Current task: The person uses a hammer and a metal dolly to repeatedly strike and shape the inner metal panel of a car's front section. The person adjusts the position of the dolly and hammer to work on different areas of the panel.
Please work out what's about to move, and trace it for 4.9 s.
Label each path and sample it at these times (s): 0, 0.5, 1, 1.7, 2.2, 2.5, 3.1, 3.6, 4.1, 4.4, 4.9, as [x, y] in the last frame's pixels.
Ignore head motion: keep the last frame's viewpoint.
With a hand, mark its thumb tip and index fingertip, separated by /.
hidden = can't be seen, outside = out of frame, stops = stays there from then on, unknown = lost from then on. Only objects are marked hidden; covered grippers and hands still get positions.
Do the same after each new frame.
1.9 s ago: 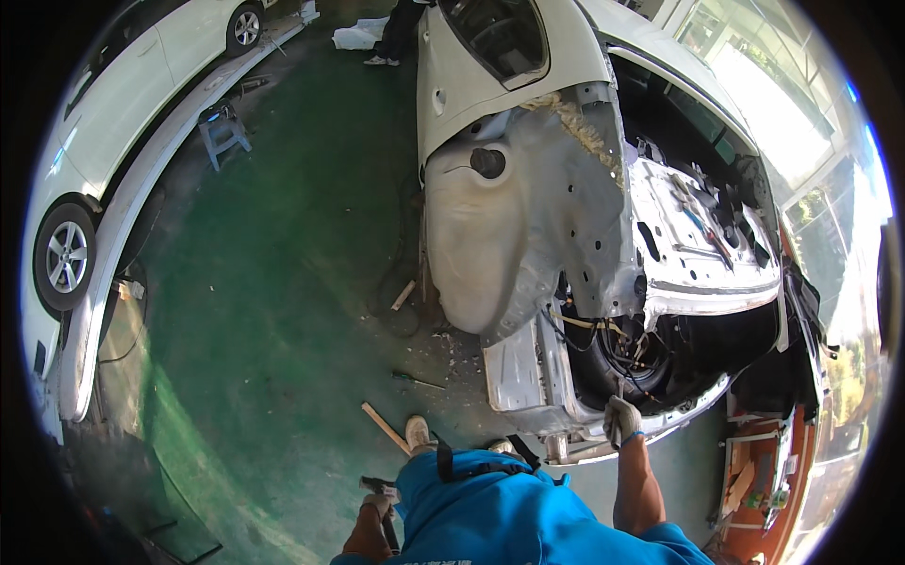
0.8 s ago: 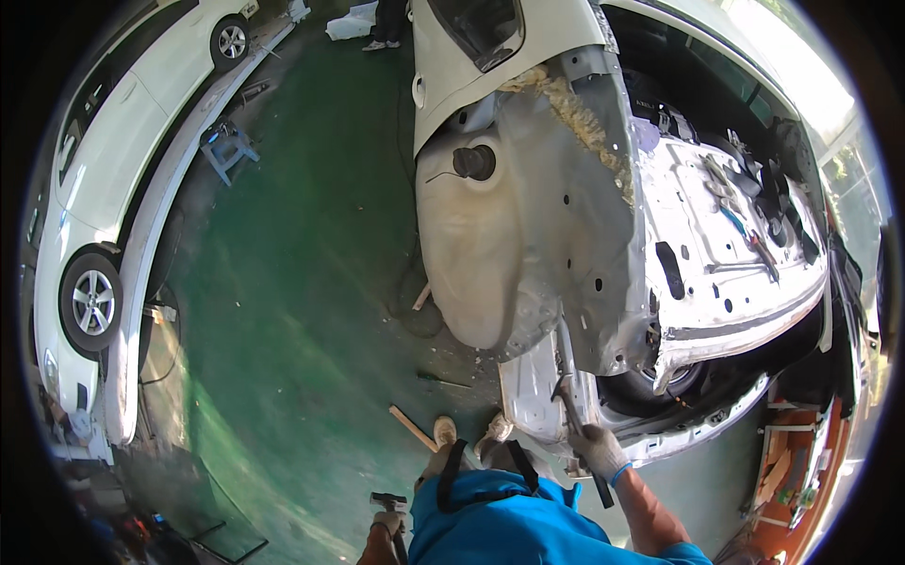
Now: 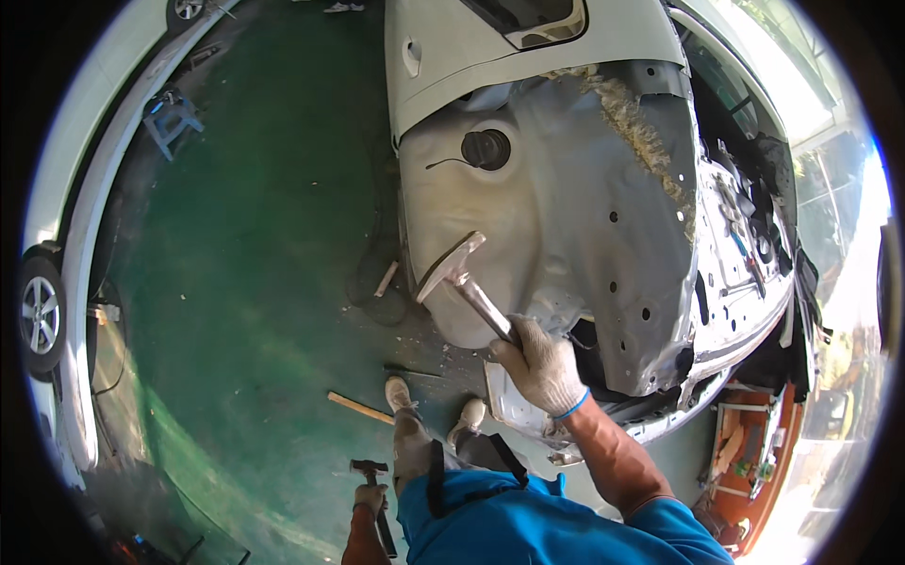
slim body hammer with curved head: [481, 302] [530, 282] [534, 277] [521, 423] [505, 467] [513, 483] [414, 497] [321, 508] [304, 542] [306, 534] [308, 518]
heavy block-head hammer with steel handle: [376, 504] [334, 485] [351, 497] [417, 559] outside outside outside [314, 508] [311, 542] [309, 532] [305, 515]
wooden stick: [362, 410] [362, 410] [362, 410] [362, 410] [362, 410] [362, 410] [362, 410] [362, 410] [381, 412] [379, 428] [504, 443]
left hand: [385, 486]/[383, 493] [341, 464]/[337, 469] [357, 477]/[356, 484] [424, 559]/[430, 561] outside outside [370, 550]/[363, 547] [312, 497]/[318, 501] [304, 544]/[310, 547] [315, 555]/[322, 560] [321, 474]/[322, 482]
right hand: [508, 344]/[518, 326] [529, 317]/[540, 322] [529, 308]/[531, 313] [517, 439]/[520, 437] [498, 473]/[503, 473] [504, 489]/[508, 493] [417, 516]/[425, 504] [350, 511]/[346, 503] [418, 418]/[419, 413] [397, 459]/[402, 453] [503, 495]/[501, 491]

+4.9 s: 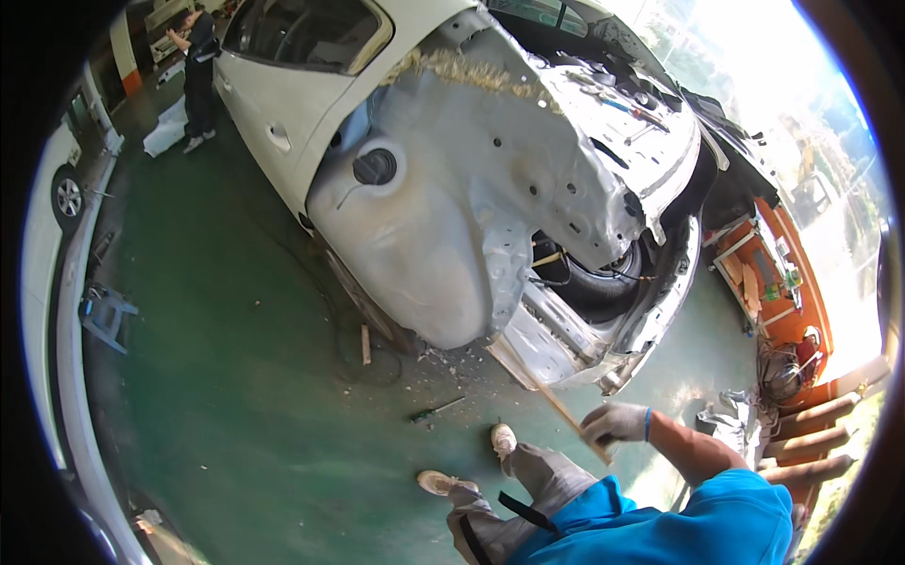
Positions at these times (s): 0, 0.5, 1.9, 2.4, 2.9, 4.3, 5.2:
slim body hammer with curved head: outside outside [417, 475] [453, 486] [463, 507] [531, 543] [523, 542]
heavy block-head hammer with steel handle: outside outside [368, 501] [442, 500] [586, 353] [587, 282] [612, 301]
wooden stick: [552, 398] [622, 300] [540, 256] stops
left hand: [419, 542]/[425, 547] [420, 558]/[423, 559] [377, 491]/[386, 499] [455, 477]/[456, 482] [421, 476]/[444, 485] [509, 527]/[522, 532] [502, 525]/[514, 529]
right hand: [583, 437]/[579, 438] [654, 321]/[653, 322] [425, 497]/[441, 493] [434, 454]/[422, 466] [570, 316]/[570, 326] [579, 288]/[580, 283] [571, 281]/[574, 282]

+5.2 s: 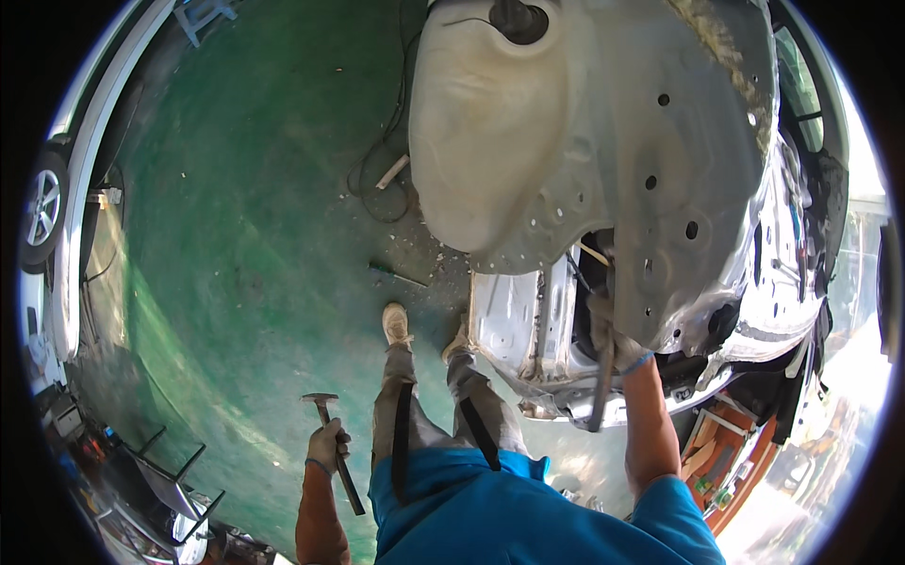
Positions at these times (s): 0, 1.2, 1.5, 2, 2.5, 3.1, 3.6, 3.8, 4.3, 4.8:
slim body hammer with curved head: [335, 449] [335, 453] [336, 426] [342, 412] [316, 439] [318, 448] [316, 420] [328, 394] [439, 383] [427, 388]
heavy block-head hammer with steel handle: [605, 360] [583, 339] [605, 341] [589, 367] [601, 372] [585, 363] [582, 370] [577, 390] [443, 410] [456, 410]
left hand: [335, 420]/[340, 432] [338, 425]/[342, 437] [341, 398]/[343, 411] [350, 384]/[351, 396] [322, 414]/[322, 426] [321, 422]/[324, 434] [327, 397]/[325, 406] [345, 374]/[340, 371] [443, 380]/[451, 375] [461, 386]/[459, 379]
right hand: [595, 303]/[597, 307] [559, 319]/[568, 330] [582, 312]/[580, 317] [605, 304]/[600, 301] [637, 274]/[636, 272] [638, 277]/[623, 267] [583, 296]/[578, 295] [565, 346]/[567, 354] [452, 413]/[464, 394] [473, 328]/[453, 331]

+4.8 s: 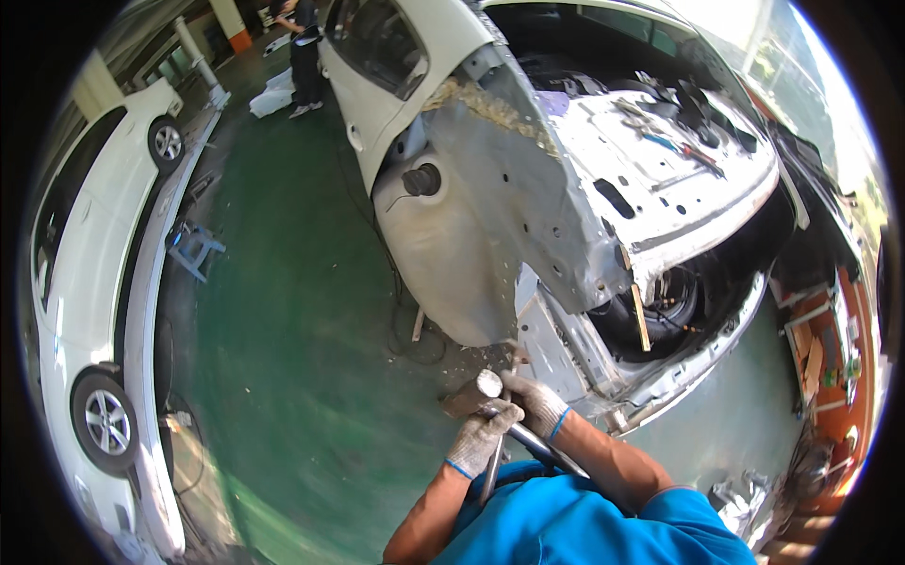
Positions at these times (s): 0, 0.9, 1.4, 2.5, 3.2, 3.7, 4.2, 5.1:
slim body hammer with curved head: [498, 431] [625, 394] [598, 375] [570, 350] [541, 359] [551, 350] stops
heavy block-head hammer with steel handle: [520, 431] [464, 400] [481, 373] [482, 368] [492, 376] [502, 381] [492, 380] [487, 373]
left hand: [512, 412]/[512, 411] [448, 349]/[444, 362] [478, 314]/[469, 321] [476, 306]/[487, 314] [488, 330]/[499, 336] [499, 337]/[504, 340] [490, 334]/[498, 339] [487, 328]/[490, 331]
right hand: [505, 376]/[494, 385] [614, 380]/[612, 390] [594, 368]/[585, 358] [576, 362]/[567, 354] [546, 376]/[546, 356] [551, 372]/[554, 352] [563, 366]/[566, 348] [561, 364]/[559, 349]

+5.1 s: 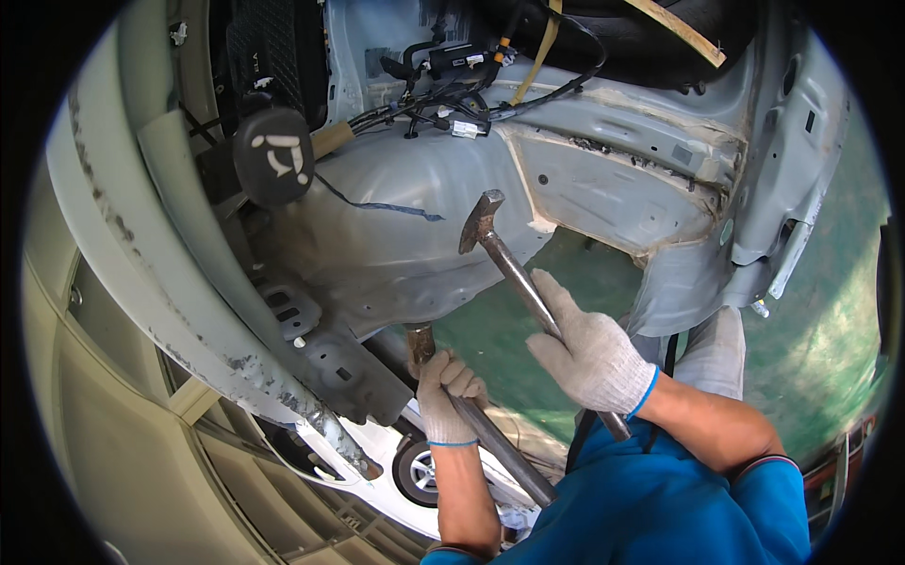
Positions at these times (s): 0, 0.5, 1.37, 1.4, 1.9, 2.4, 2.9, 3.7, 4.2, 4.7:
slim body hammer with curved head: [534, 299] [511, 335] [467, 264] [460, 275] [461, 174] [398, 328] [428, 264] [396, 309] [406, 269] [391, 295]
heavy block-head hammer with steel handle: [470, 412] [462, 417] [444, 419] [441, 418] [459, 411] [469, 426] [464, 415] [467, 422] [469, 420] [474, 434]
left hand: [442, 352]/[444, 356] [442, 357]/[439, 367] [414, 360]/[418, 365] [412, 358]/[418, 360] [435, 353]/[435, 359] [435, 353]/[438, 352] [438, 353]/[439, 360] [433, 351]/[440, 355] [432, 354]/[442, 351] [424, 357]/[439, 343]
right hand: [540, 345]/[549, 275] [522, 374]/[526, 307] [467, 303]/[455, 270] [465, 315]/[460, 289] [448, 263]/[462, 251] [426, 341]/[446, 323] [430, 299]/[450, 280] [408, 329]/[431, 318] [410, 306]/[438, 307] [405, 336]/[431, 329]

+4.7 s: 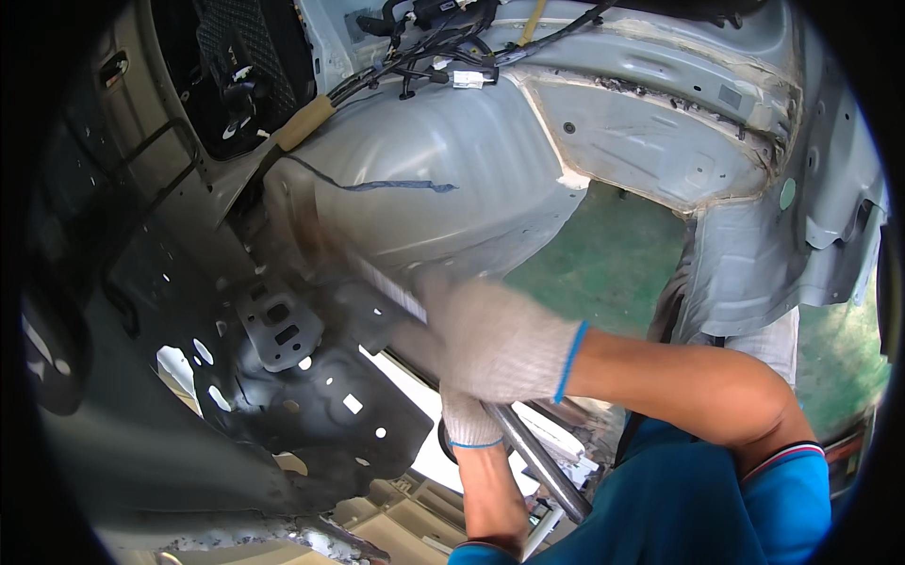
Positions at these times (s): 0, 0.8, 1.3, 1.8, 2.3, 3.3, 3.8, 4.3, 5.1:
slim body hammer with curved head: [399, 297] [387, 296] [393, 250] [452, 223] [590, 221] [599, 303] [561, 316] [535, 387] [558, 335]
heavy block-head hammer with steel handle: [512, 428] [517, 442] [508, 426] [505, 410] [535, 402] [521, 404] [498, 431] [530, 397] [494, 395]
left hand: [452, 348]/[468, 328] [462, 337]/[471, 338] [461, 341]/[467, 354] [474, 341]/[477, 348] [509, 331]/[515, 330] [496, 336]/[502, 340] [456, 352]/[473, 360] [485, 338]/[490, 344] [425, 356]/[437, 353]
right hand: [420, 347]/[452, 328] [447, 346]/[440, 306] [460, 336]/[434, 263] [501, 315]/[490, 256] [602, 289]/[611, 219] [610, 362]/[620, 307] [567, 373]/[575, 310] [531, 424]/[535, 362] [539, 351]/[564, 330]

